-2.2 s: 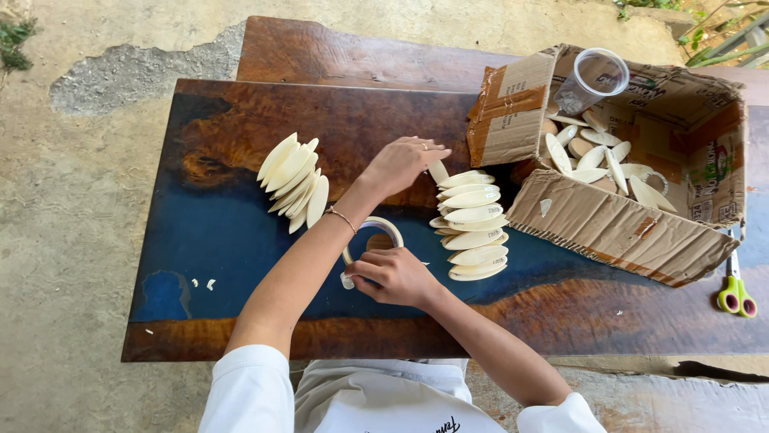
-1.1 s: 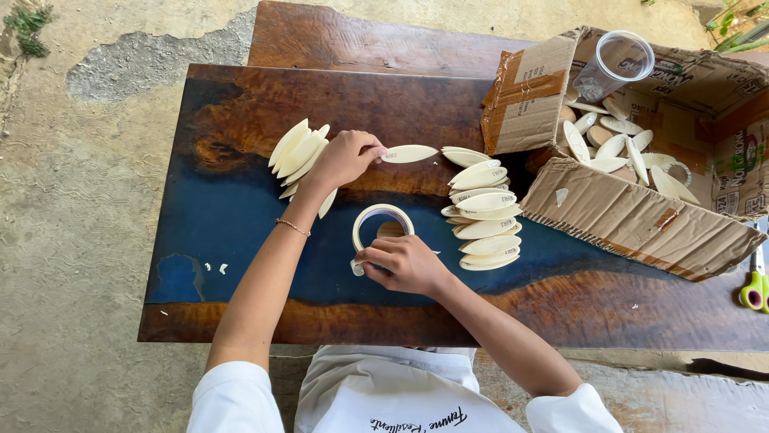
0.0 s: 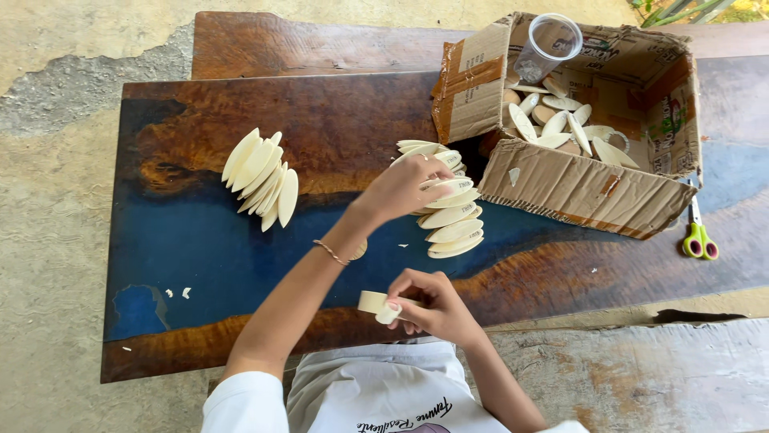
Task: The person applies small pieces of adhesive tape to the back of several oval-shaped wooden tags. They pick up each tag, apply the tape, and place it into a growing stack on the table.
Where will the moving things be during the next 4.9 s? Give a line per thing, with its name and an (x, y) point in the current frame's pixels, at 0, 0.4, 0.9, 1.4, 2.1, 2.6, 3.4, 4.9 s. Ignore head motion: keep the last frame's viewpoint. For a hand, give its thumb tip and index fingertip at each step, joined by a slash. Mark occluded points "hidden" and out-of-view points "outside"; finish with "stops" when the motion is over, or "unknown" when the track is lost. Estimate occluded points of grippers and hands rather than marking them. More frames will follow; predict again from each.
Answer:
roll of masking tape: (382, 304) (405, 295) (406, 261) (400, 266) (416, 270) (416, 272) (417, 274) (378, 276)
oval wooden tag: (445, 186) (434, 171) (359, 242) (357, 252) (372, 264) (375, 267) (376, 268) (353, 259)
left hand: (446, 191)/(448, 180) (442, 173)/(449, 166) (358, 247)/(352, 234) (360, 261)/(355, 240) (364, 285)/(369, 258) (366, 289)/(373, 262) (366, 288)/(375, 263) (354, 263)/(362, 246)
right hand: (385, 307)/(386, 307) (414, 294)/(414, 294) (410, 253)/(418, 257) (387, 271)/(404, 272) (386, 277)/(413, 288) (386, 279)/(414, 288) (385, 279)/(415, 289) (375, 278)/(379, 273)

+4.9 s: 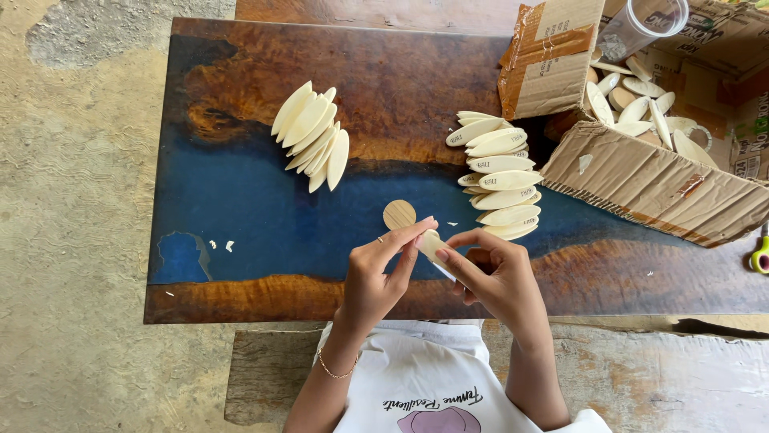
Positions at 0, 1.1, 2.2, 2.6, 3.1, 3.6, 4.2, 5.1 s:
roll of masking tape: (440, 255) (452, 263) (440, 270) (440, 272) (444, 272) (443, 266) (452, 267) (452, 272)
oval wooden tag: (422, 235) (422, 240) (434, 236) (434, 244) (453, 252) (457, 239) (416, 232) (436, 241)
left hand: (421, 239)/(433, 222) (431, 237)/(431, 232) (433, 230)/(433, 234) (431, 236)/(435, 241) (450, 246)/(453, 248) (454, 262)/(461, 243) (423, 233)/(439, 212) (428, 248)/(452, 223)
right hand: (438, 257)/(440, 252) (443, 247)/(442, 242) (425, 314)/(424, 239) (430, 286)/(443, 215) (434, 271)/(446, 218) (461, 237)/(459, 236) (448, 243)/(451, 246) (439, 248)/(443, 245)

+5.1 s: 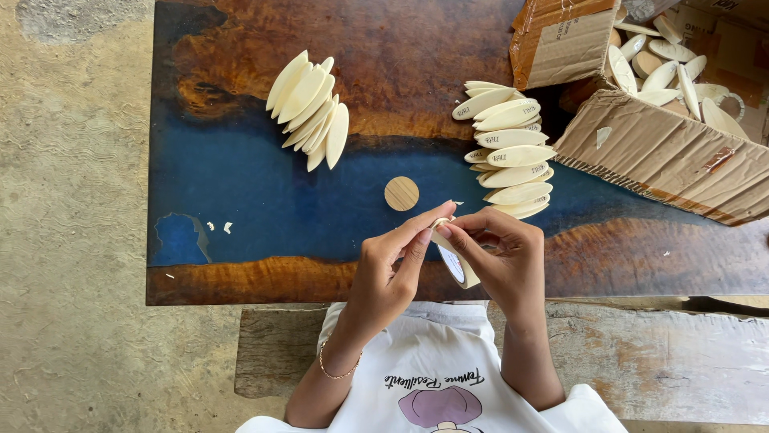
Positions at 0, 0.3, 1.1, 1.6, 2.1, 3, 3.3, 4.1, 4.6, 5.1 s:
roll of masking tape: (455, 255) (456, 252) (464, 247) (464, 247) (460, 248) (459, 253) (452, 254) (448, 268) (439, 263) (440, 262)
oval wooden tag: (437, 224) (437, 224) (434, 225) (436, 225) (437, 227) (432, 232) (430, 232) (426, 235) (420, 232) (416, 235)
left hand: (429, 231)/(455, 205) (426, 232)/(452, 205) (424, 230)/(448, 208) (425, 230)/(451, 211) (426, 232)/(453, 217) (429, 237)/(449, 223) (423, 233)/(443, 224) (423, 237)/(442, 229) (418, 232)/(431, 222) (418, 237)/(432, 232)
right hand: (442, 230)/(445, 227) (439, 231)/(444, 228) (438, 228)/(440, 230) (439, 227)/(443, 227) (440, 232)/(444, 232) (435, 237)/(442, 236) (429, 245)/(433, 244) (431, 245)/(433, 246) (425, 246)/(425, 246) (429, 249)/(430, 255)

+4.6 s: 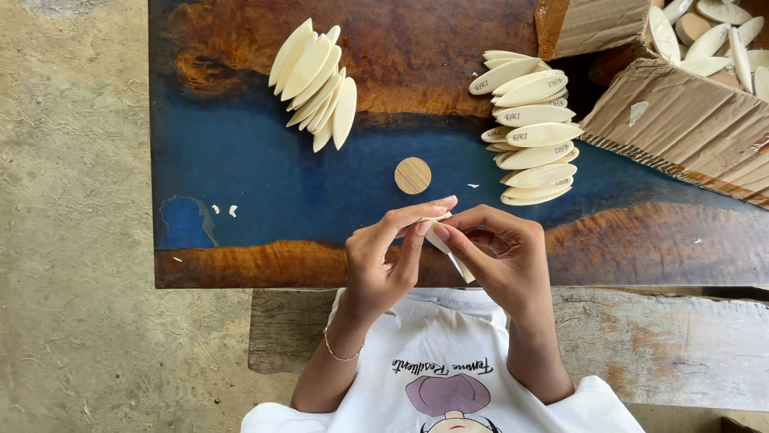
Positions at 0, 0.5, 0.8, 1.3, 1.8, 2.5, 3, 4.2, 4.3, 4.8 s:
roll of masking tape: (452, 251) (453, 250) (454, 252) (452, 253) (439, 239) (442, 242) (444, 242) (457, 160) (451, 154) (448, 146)
oval wooden tag: (433, 219) (428, 222) (428, 223) (424, 223) (416, 218) (421, 221) (425, 222) (423, 109) (425, 108) (423, 118)
left hand: (431, 220)/(444, 210) (430, 226)/(445, 220) (431, 226)/(446, 223) (436, 225)/(443, 219) (419, 217)/(428, 211) (428, 222)/(434, 218) (432, 225)/(438, 219) (428, 109)/(423, 80) (431, 107)/(425, 82) (433, 118)/(429, 92)
right hand: (437, 234)/(438, 233) (441, 236)/(443, 243) (441, 235)/(444, 242) (437, 232)/(437, 237) (432, 229)/(436, 232) (433, 229)/(439, 233) (436, 229)/(440, 232) (432, 115)/(436, 126) (432, 117)/(436, 122) (430, 121)/(436, 124)

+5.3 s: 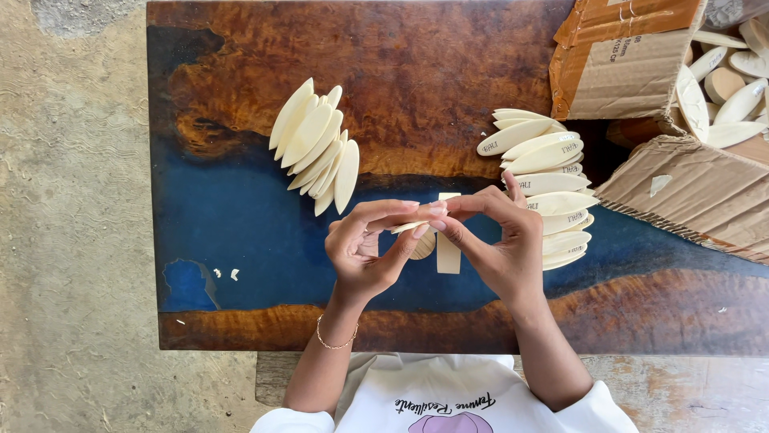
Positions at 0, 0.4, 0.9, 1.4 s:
roll of masking tape: (448, 237) (447, 237) (452, 261) (452, 258)
right hand: (429, 220)/(440, 204) (427, 225)/(439, 204) (430, 239)/(440, 203) (435, 227)/(444, 207)

